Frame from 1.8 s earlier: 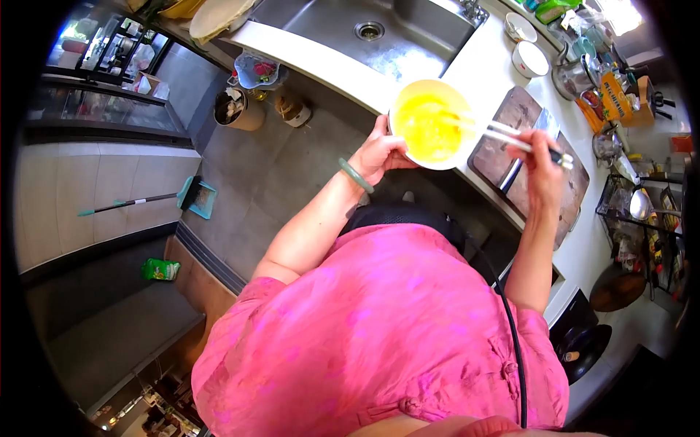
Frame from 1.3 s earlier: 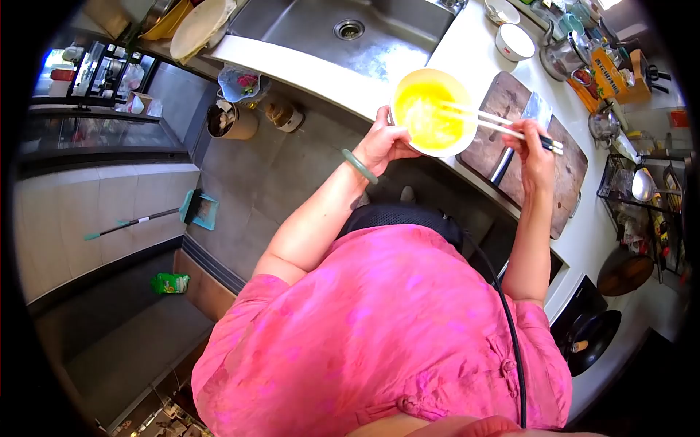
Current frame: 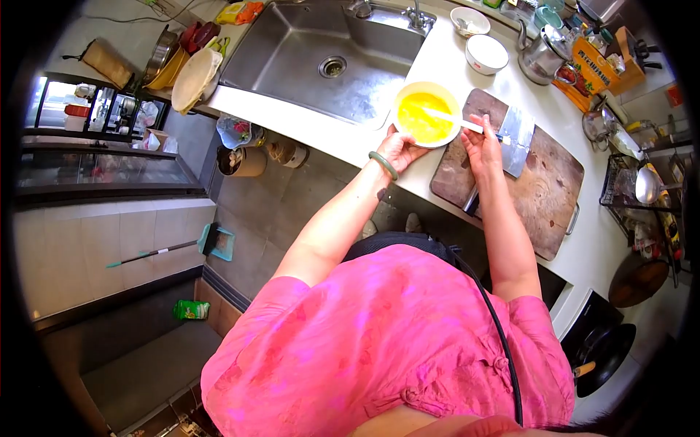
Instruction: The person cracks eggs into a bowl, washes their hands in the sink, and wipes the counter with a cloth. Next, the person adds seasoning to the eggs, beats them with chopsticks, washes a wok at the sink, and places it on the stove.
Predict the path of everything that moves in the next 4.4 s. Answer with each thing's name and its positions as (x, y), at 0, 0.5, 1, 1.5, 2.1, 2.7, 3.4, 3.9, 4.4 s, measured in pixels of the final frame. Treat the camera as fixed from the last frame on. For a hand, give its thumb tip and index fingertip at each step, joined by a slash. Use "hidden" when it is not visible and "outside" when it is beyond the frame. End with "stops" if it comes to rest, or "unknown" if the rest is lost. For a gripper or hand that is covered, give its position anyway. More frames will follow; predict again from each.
pair of white chopsticks with dark ends: (468, 125) (467, 126) (468, 128) (472, 129) (447, 118) stops
left hand: (415, 141)/(410, 116) (415, 141)/(411, 121) (386, 161)/(389, 153) (336, 184)/(343, 175) (323, 191)/(334, 183) (321, 197)/(333, 189) (322, 199)/(332, 191) (317, 188)/(324, 189) (374, 173)/(379, 144)
right hand: (487, 117)/(472, 117) (489, 118)/(475, 121) (480, 124)/(474, 123) (500, 131)/(488, 131) (485, 129)/(468, 126) (477, 123)/(462, 126) (470, 127)/(462, 136) (497, 189)/(486, 199) (535, 269)/(531, 253)

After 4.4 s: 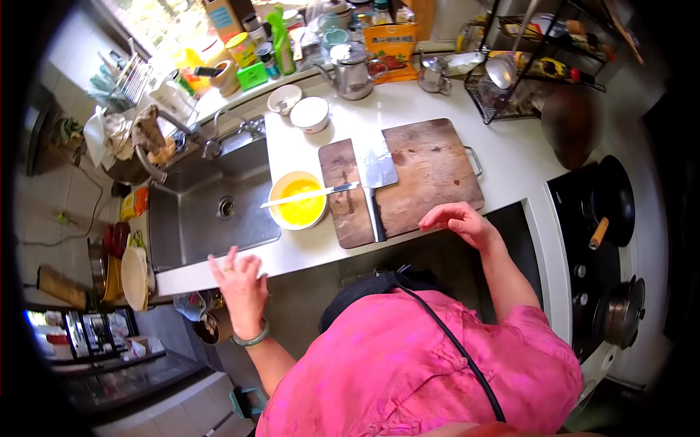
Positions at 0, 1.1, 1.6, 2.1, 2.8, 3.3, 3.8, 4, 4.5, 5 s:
glass bowl of chopped green vegetables: hidden (574, 398) (574, 398) (574, 398) (574, 398) (572, 400) (574, 402) (583, 398) (570, 386) (549, 377)
left hand: (273, 274)/(260, 254) (413, 340)/(422, 331) (471, 386)/(482, 378) (473, 391)/(483, 383) (508, 382)/(516, 373) (565, 362)/(572, 355) (569, 401)/(579, 394) (575, 411)/(589, 392) (562, 406)/(575, 382) (536, 403)/(547, 376)
right hand: (441, 235)/(430, 227) (421, 401)/(422, 401) (418, 419)/(418, 420) (456, 418)/(452, 418) (560, 422)/(552, 416) (565, 415)/(557, 412) (561, 420)/(564, 413) (567, 425)/(571, 417) (561, 417)/(563, 404) (552, 402)/(554, 388)

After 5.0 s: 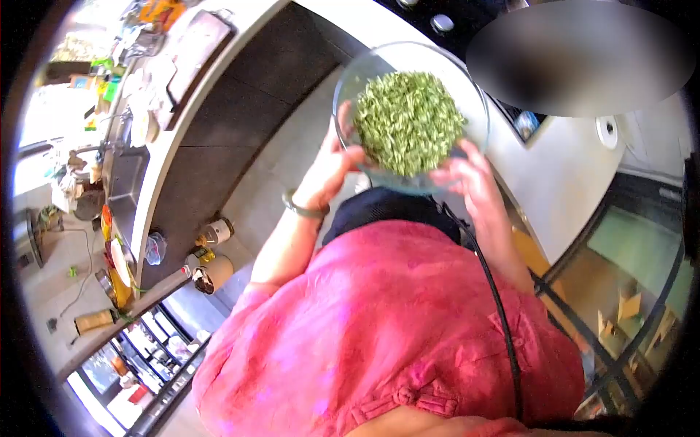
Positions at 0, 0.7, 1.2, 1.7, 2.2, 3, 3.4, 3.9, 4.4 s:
glass bowl of chopped green vegetables: (410, 118) (382, 115) (416, 117) (451, 119) (459, 122) stops
left hand: (365, 156)/(355, 103) (329, 149)/(325, 107) (270, 102)/(293, 91) (170, 105)/(195, 95) (62, 205)/(69, 250) (69, 211)/(65, 229) (67, 223)/(81, 282) (71, 221)/(83, 279) (44, 190)/(67, 271)
right hand: (457, 162)/(463, 143) (421, 156)/(421, 135) (411, 172)/(429, 162) (423, 158)/(428, 155) (432, 161)/(435, 156) stops

